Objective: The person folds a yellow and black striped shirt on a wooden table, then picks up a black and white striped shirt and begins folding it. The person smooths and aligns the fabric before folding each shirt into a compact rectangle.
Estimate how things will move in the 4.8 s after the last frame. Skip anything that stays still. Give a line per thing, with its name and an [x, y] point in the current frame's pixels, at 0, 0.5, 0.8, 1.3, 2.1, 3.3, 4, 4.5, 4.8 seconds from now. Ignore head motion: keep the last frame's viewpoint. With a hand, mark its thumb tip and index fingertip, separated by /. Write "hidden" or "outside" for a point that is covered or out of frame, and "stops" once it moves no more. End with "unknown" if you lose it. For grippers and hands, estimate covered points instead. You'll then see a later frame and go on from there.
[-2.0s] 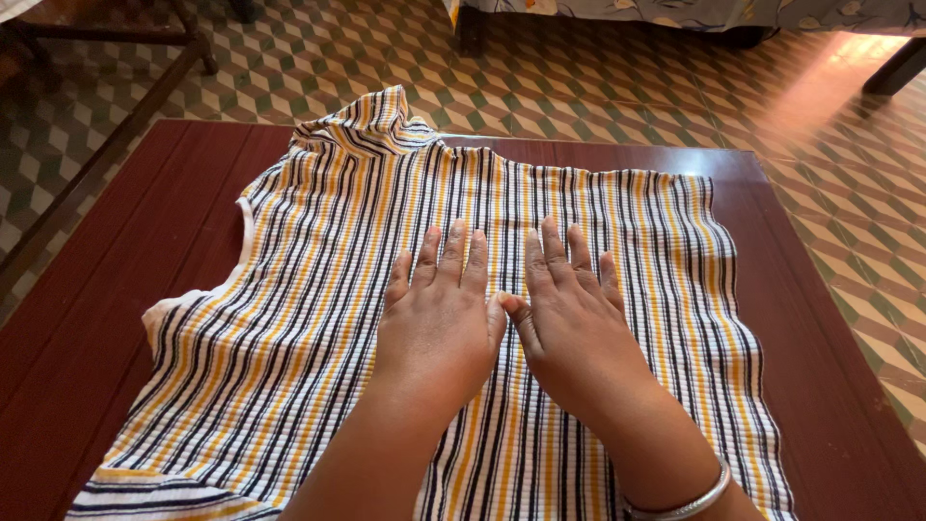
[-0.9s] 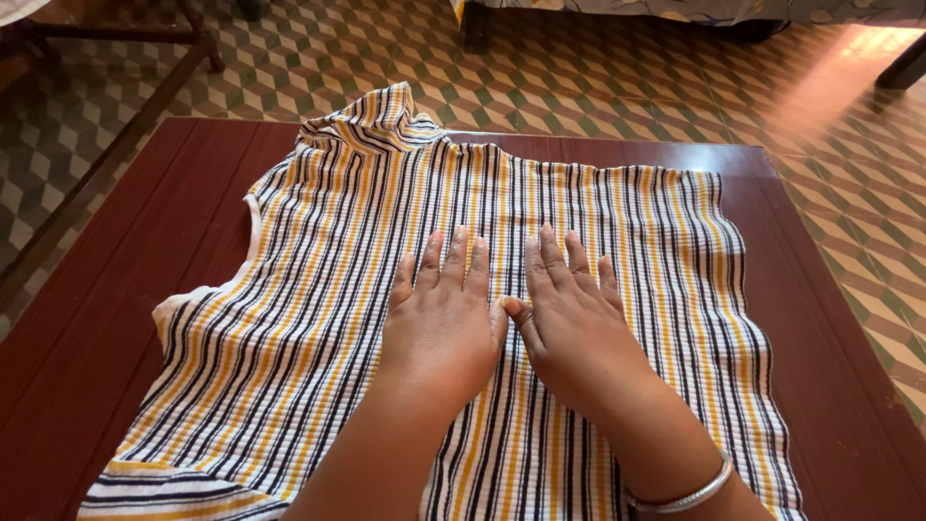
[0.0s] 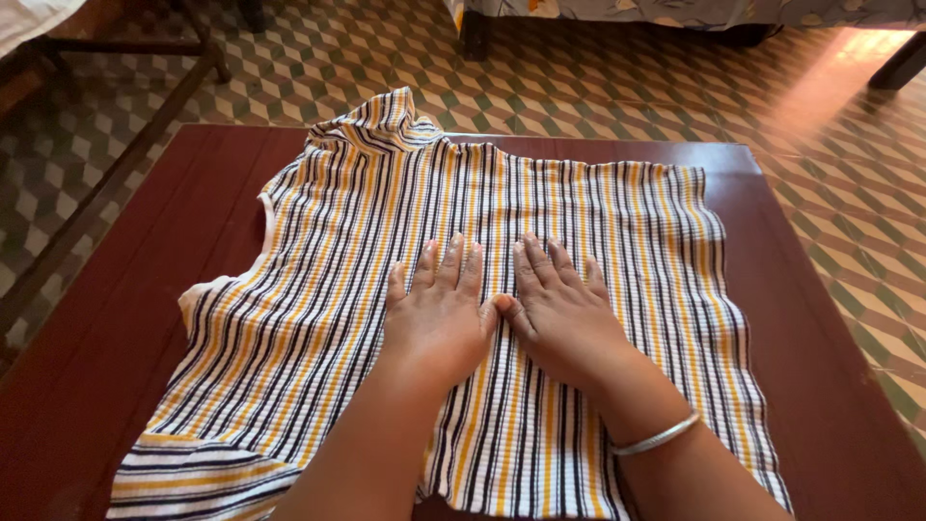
yellow, black and white striped shirt: [470, 304] [470, 304] [470, 304] [470, 304] [470, 304] [470, 304] [480, 325] [478, 289] [478, 285]
left hand: [493, 305]/[471, 248] [510, 302]/[464, 248] [504, 324]/[462, 261] [420, 337]/[366, 274] [418, 335]/[360, 271] [443, 337]/[407, 283] outside/[380, 479] [368, 352]/[381, 318] [379, 483]/[366, 344]
right hand: [500, 299]/[522, 251] [519, 310]/[540, 259] [524, 313]/[547, 258] [518, 309]/[537, 254] [510, 308]/[535, 256] [549, 312]/[554, 273] [597, 505]/[605, 446] [667, 368]/[644, 329] [693, 294]/[697, 276]

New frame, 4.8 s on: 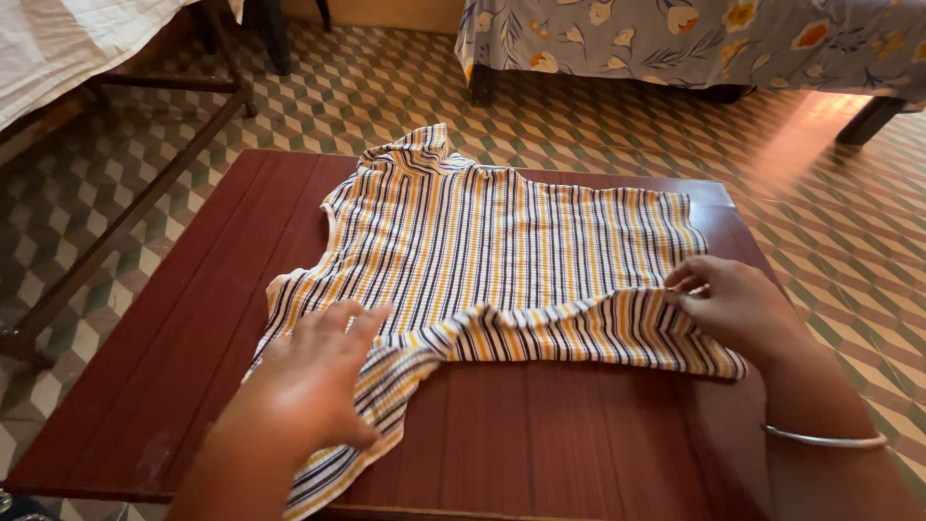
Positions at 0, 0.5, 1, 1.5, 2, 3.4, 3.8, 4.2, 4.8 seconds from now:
yellow, black and white striped shirt: [485, 275] [486, 274] [475, 282] [496, 279] [490, 286] [506, 307] [463, 293] [441, 313] [339, 73]
left hand: [398, 438]/[390, 324] [345, 422]/[351, 403] [284, 253]/[301, 232] [295, 308]/[241, 286] [296, 279]/[279, 282] [531, 210]/[471, 181] [398, 407]/[374, 353] [361, 293]/[351, 246] [406, 193]/[399, 188]
right hand: [665, 295]/[668, 282] [652, 335]/[656, 317] [648, 348]/[640, 339] [663, 323]/[667, 312] [653, 332]/[662, 315] [549, 118]/[544, 124] [583, 118]/[584, 115] [548, 217]/[544, 208] outside

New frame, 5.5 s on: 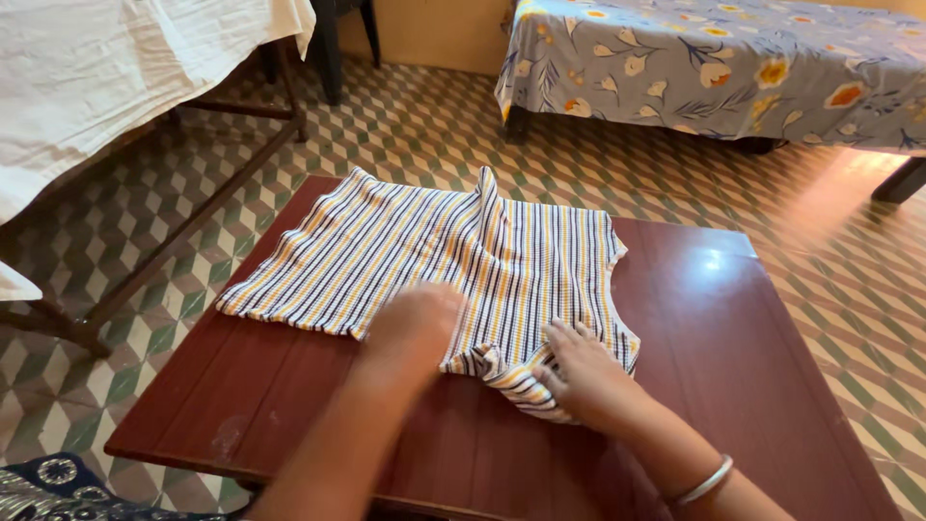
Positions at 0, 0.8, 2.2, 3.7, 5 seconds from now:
yellow, black and white striped shirt: [449, 268] [479, 313] [511, 339] [502, 339] [496, 336]
left hand: [459, 294]/[454, 303] [413, 326]/[374, 286] [448, 279]/[406, 248] [419, 328]/[360, 290] [408, 498]/[415, 434]
right hand: [537, 366]/[550, 326] [595, 347]/[603, 304] [575, 282]/[618, 251] [588, 358]/[622, 316] [690, 351]/[688, 346]

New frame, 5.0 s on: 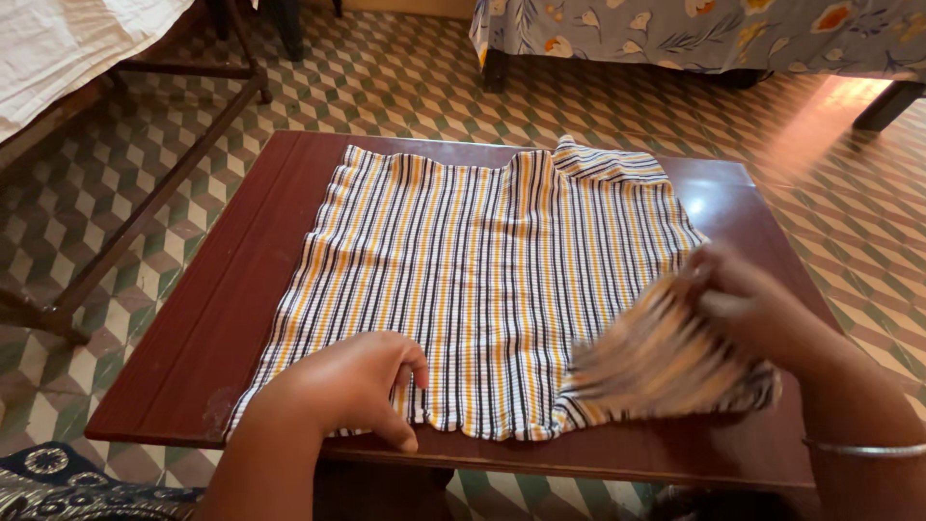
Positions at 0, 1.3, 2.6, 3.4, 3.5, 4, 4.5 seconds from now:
yellow, black and white striped shirt: [485, 289] [492, 269] stops
left hand: [404, 455]/[407, 394] [299, 296]/[275, 285] [318, 265]/[273, 219] [355, 252]/[322, 207] [424, 300]/[405, 290] [410, 301]/[361, 260] [426, 313]/[386, 265]
right hand: [682, 290]/[680, 286] [682, 265]/[704, 240] [688, 290]/[707, 264] [613, 293]/[629, 249] [550, 300]/[561, 259] [550, 276]/[564, 245] [558, 273]/[572, 238]

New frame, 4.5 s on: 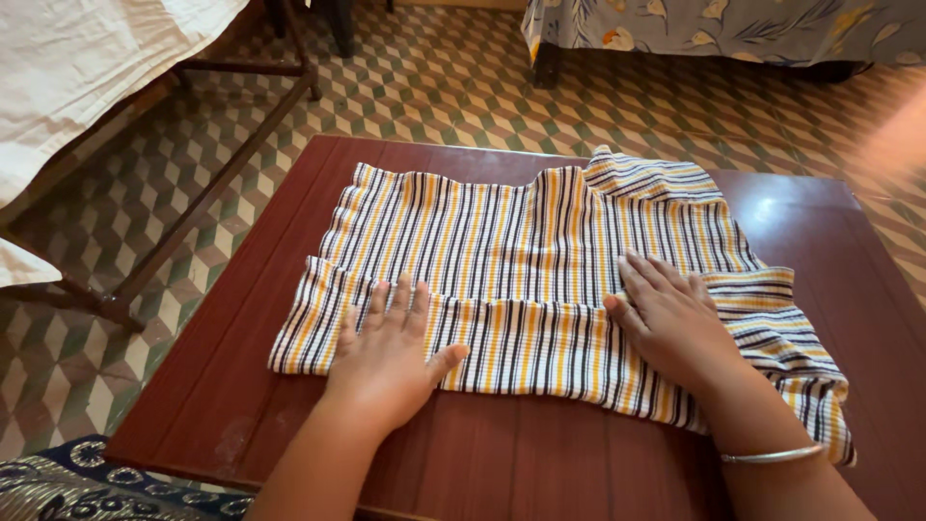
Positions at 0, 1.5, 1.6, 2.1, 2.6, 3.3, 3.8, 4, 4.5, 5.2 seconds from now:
yellow, black and white striped shirt: [535, 289] [525, 293] [524, 293] [517, 292] [530, 290] [526, 290] [536, 289] [533, 287] [524, 281] [542, 300]
left hand: [462, 342]/[419, 284] [623, 312]/[590, 295] [622, 318]/[593, 301] [625, 307]/[614, 293] [598, 312]/[605, 300] [615, 318]/[595, 322] [615, 315]/[589, 313] [601, 308]/[582, 300] [499, 308]/[478, 267] [379, 303]/[358, 290]
right hand: [610, 299]/[626, 258] [745, 257]/[762, 215] [753, 253]/[769, 213] [735, 315]/[735, 280] [742, 368]/[729, 345] [798, 389]/[749, 380] [675, 340]/[666, 324] [599, 345]/[602, 291] [587, 337]/[595, 281] [643, 339]/[659, 335]

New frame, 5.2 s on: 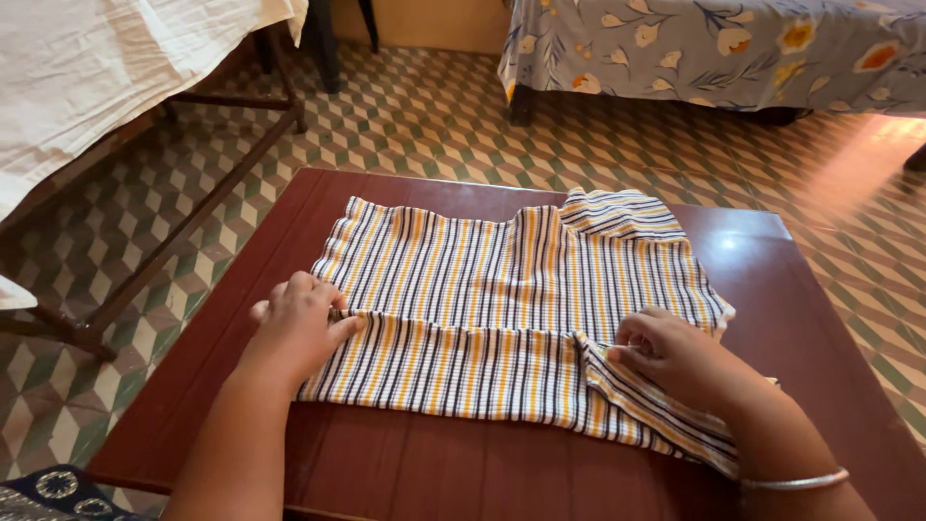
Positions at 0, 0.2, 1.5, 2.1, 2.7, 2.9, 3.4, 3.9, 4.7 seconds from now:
yellow, black and white striped shirt: [514, 318] [503, 316] [506, 310] [515, 318] [522, 343] stops
left hand: [360, 323]/[340, 310] [351, 323]/[323, 317] [460, 360]/[425, 294] [423, 390]/[390, 311] [401, 325]/[373, 284] [402, 325]/[373, 281] [454, 294]/[435, 259] [401, 249]/[380, 225] [381, 248]/[383, 221]
right hand: [606, 355]/[622, 351] [613, 327]/[621, 327] [590, 351]/[613, 333] [592, 366]/[606, 316] [589, 344]/[622, 296] [598, 324]/[630, 282] [612, 314]/[643, 273] [634, 285]/[666, 255] [649, 259]/[650, 197]

